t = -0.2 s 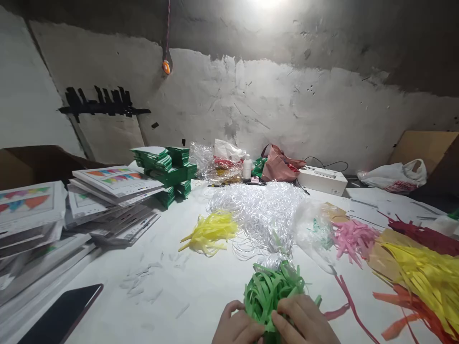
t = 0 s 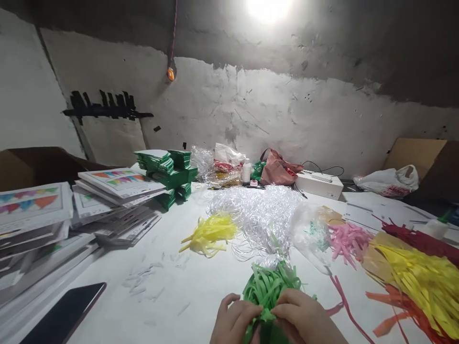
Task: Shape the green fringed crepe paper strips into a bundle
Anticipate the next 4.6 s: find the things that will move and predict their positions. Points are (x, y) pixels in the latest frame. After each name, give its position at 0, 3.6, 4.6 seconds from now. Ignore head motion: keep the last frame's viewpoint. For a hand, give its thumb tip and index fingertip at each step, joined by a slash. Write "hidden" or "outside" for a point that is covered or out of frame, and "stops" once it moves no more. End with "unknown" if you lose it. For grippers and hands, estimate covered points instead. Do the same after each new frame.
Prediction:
stack of green fringed crepe paper: (271, 294) (384, 251) (384, 251)
light green fringed crepe paper sheet: hidden outside (258, 317)
right hand: (279, 315)/(271, 322) outside (295, 305)/(283, 312)

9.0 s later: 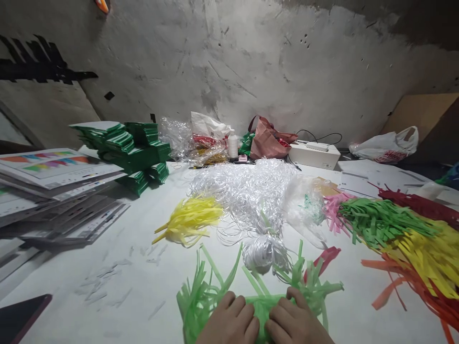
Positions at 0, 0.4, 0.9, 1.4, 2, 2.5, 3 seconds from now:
light green fringed crepe paper sheet: (263, 312) (258, 313) (257, 314) (261, 308) (261, 308) (259, 308) (256, 302)
right hand: (277, 316)/(276, 333) (282, 300)/(280, 315) (284, 285)/(277, 288) (278, 302)/(275, 314) (285, 298)/(281, 315) (283, 292)/(279, 296) (266, 295)/(270, 314)

